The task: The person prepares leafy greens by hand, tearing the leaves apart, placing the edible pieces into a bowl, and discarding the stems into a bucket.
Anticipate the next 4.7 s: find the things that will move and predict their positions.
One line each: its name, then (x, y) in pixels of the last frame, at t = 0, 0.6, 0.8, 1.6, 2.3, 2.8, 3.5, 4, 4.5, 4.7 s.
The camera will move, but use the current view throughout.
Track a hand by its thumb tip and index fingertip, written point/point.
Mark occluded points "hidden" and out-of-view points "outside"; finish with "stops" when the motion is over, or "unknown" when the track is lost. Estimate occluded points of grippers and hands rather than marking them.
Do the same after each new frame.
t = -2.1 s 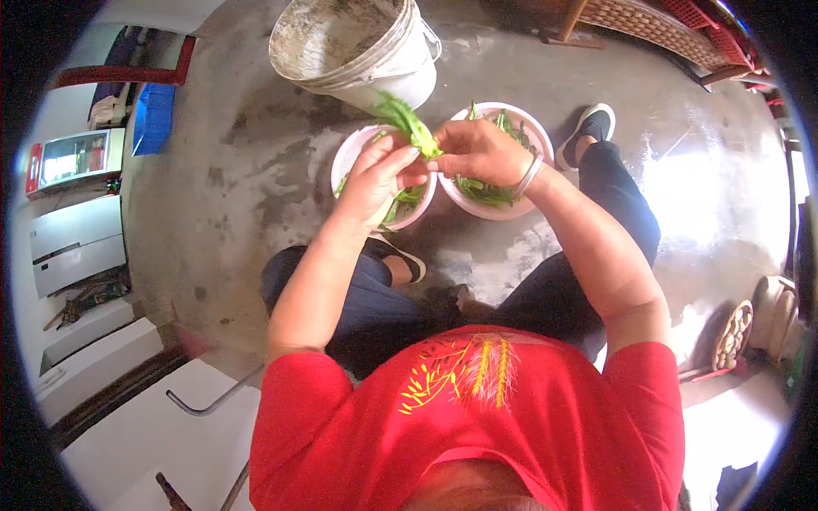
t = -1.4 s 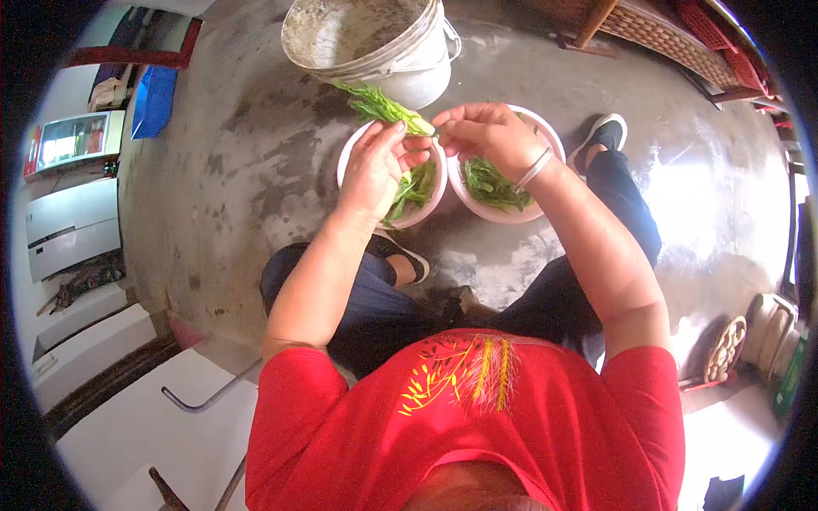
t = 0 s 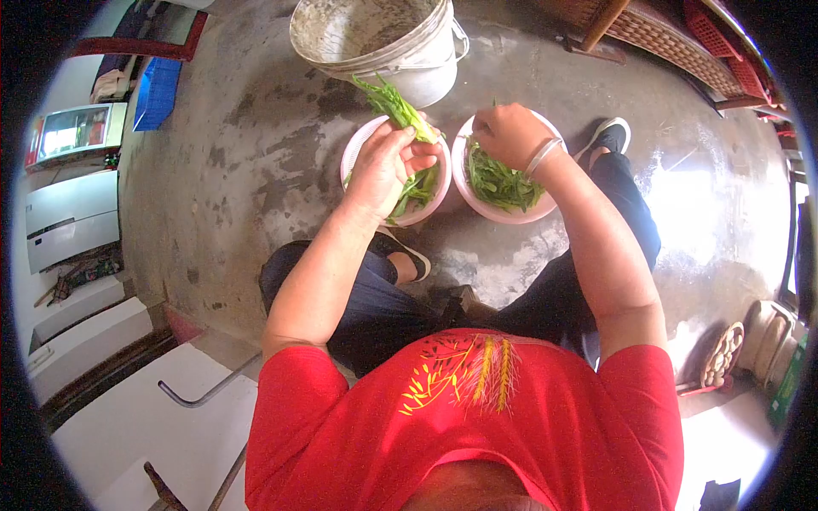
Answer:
leafy green stalk: (399, 109) (383, 110) (376, 100) (457, 101) (453, 103) (417, 100) (441, 108) (400, 113) (451, 111) (460, 103)
left hand: (408, 128)/(423, 120) (398, 130)/(405, 121) (400, 120)/(403, 114) (447, 131)/(464, 133) (444, 134)/(450, 127) (416, 116)/(423, 110) (436, 128)/(441, 121) (399, 113)/(410, 106) (429, 122)/(436, 118) (430, 126)/(443, 130)
right hand: (481, 134)/(481, 128) (433, 123)/(434, 117) (371, 32)/(383, 12) (476, 105)/(478, 120) (455, 122)/(461, 124) (465, 101)/(457, 105) (449, 141)/(455, 142) (457, 114)/(449, 117) (450, 135)/(441, 132) (451, 127)/(448, 124)

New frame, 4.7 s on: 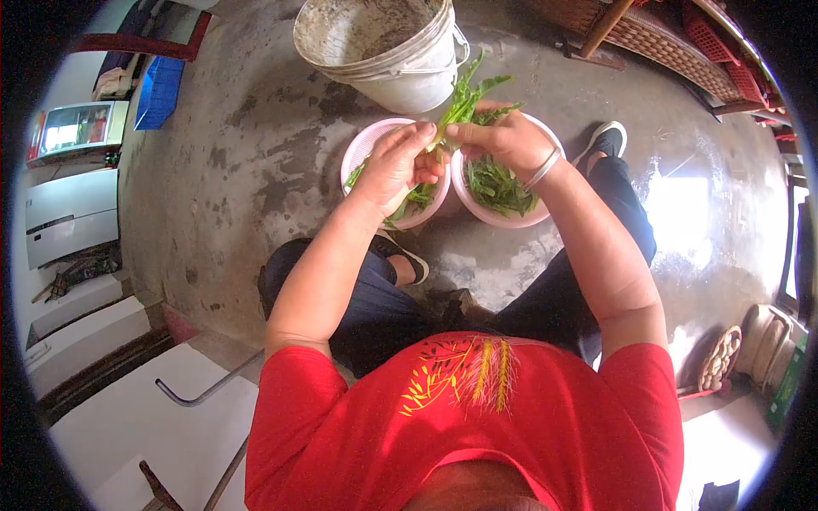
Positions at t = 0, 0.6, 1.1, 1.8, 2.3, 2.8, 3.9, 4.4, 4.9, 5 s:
leafy green stalk: (460, 107) (467, 109) (479, 103) (519, 111) hidden hidden hidden hidden hidden hidden
leafy green stalk: hidden hidden hidden hidden hidden hidden (411, 127) (464, 120) (458, 108) (454, 106)
left hand: (430, 130)/(443, 134) (431, 147)/(442, 152) (432, 137)/(450, 144) (390, 120)/(402, 117) (398, 118)/(405, 109) (355, 57)/(354, 51) (417, 129)/(418, 134) (430, 125)/(435, 124) (450, 142)/(439, 122) (445, 137)/(439, 123)
right hand: (451, 130)/(448, 128) (448, 130)/(446, 127) (460, 117)/(452, 120) (510, 134)/(511, 126) (518, 149)/(515, 132) (515, 141)/(511, 123) (483, 163)/(476, 142) (468, 161)/(464, 152) (463, 133)/(463, 139) (463, 133)/(460, 137)

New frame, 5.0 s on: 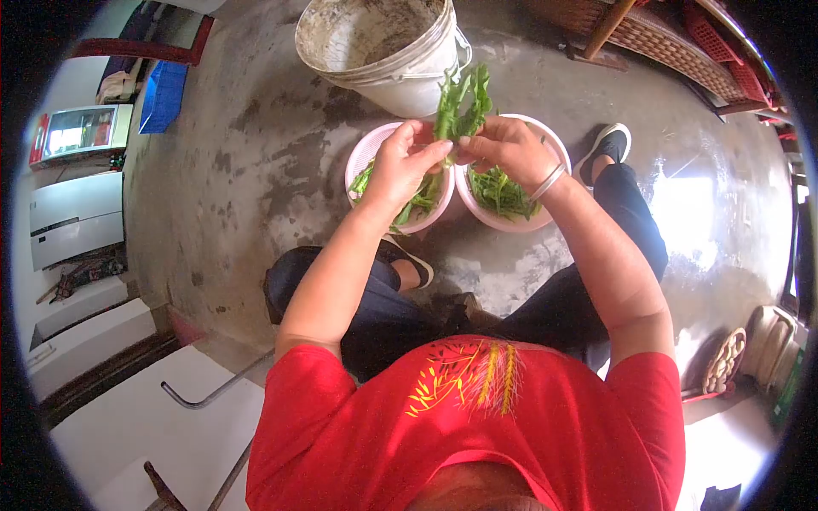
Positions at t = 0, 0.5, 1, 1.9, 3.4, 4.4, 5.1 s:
leafy green stalk: (456, 112) (430, 109) (458, 111) (419, 102) (441, 114) (488, 117) (491, 119)
left hand: (447, 144)/(442, 129) (427, 128)/(433, 114) (446, 149)/(446, 128) (435, 146)/(450, 133) (436, 138)/(448, 140) (446, 151)/(451, 168) (450, 158)/(453, 173)
right hand: (465, 140)/(463, 143) (476, 123)/(466, 132) (465, 139)/(458, 133) (508, 94)/(498, 100) (461, 126)/(460, 125) (461, 128)/(465, 140) (459, 134)/(461, 143)

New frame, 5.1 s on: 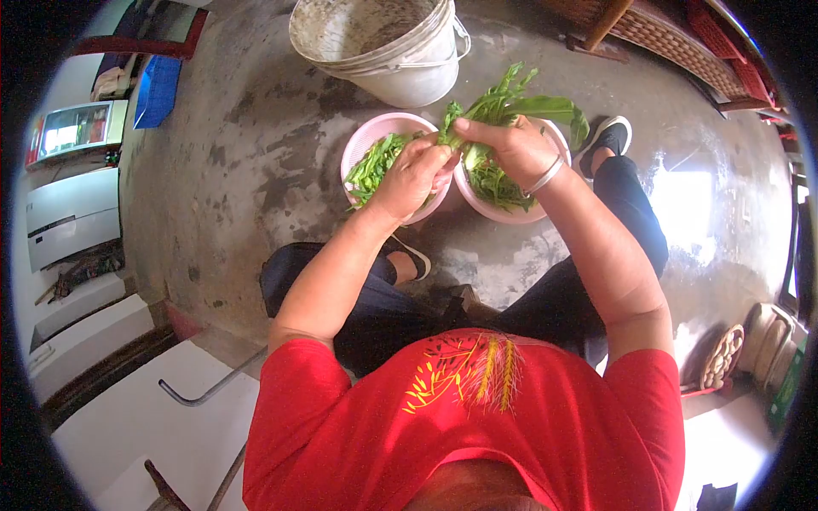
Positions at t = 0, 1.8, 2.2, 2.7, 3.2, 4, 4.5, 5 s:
leafy green stalk: (491, 109) (545, 111) (504, 153) hidden hidden hidden hidden hidden
leafy green stalk: hidden hidden hidden hidden hidden (390, 172) (430, 114) (425, 106)
left hand: (447, 149)/(451, 164) (440, 164)/(441, 168) (441, 151)/(447, 147) (356, 21)/(342, 8) (389, 191)/(386, 192) (378, 169)/(363, 169) (424, 150)/(433, 137) (430, 138)/(439, 126)
right hand: (457, 124)/(459, 133) (497, 127)/(496, 115) (523, 167)/(529, 142) (519, 133)/(525, 112) (458, 310)/(420, 278) (493, 250)/(461, 240) (464, 159)/(464, 148) (477, 130)/(473, 138)

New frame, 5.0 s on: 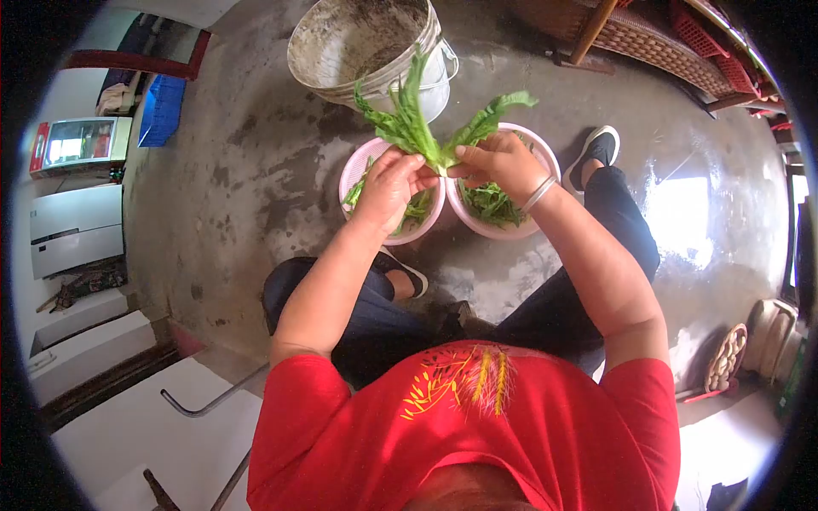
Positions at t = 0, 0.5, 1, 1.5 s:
leafy green stalk: (412, 128) (403, 130) (433, 136) (389, 122)
left hand: (417, 158)/(426, 147) (410, 157)/(426, 151) (424, 170)/(435, 164) (399, 150)/(413, 144)
right hand: (460, 148)/(457, 156) (460, 136)/(459, 143) (445, 153)/(439, 148) (465, 132)/(453, 131)

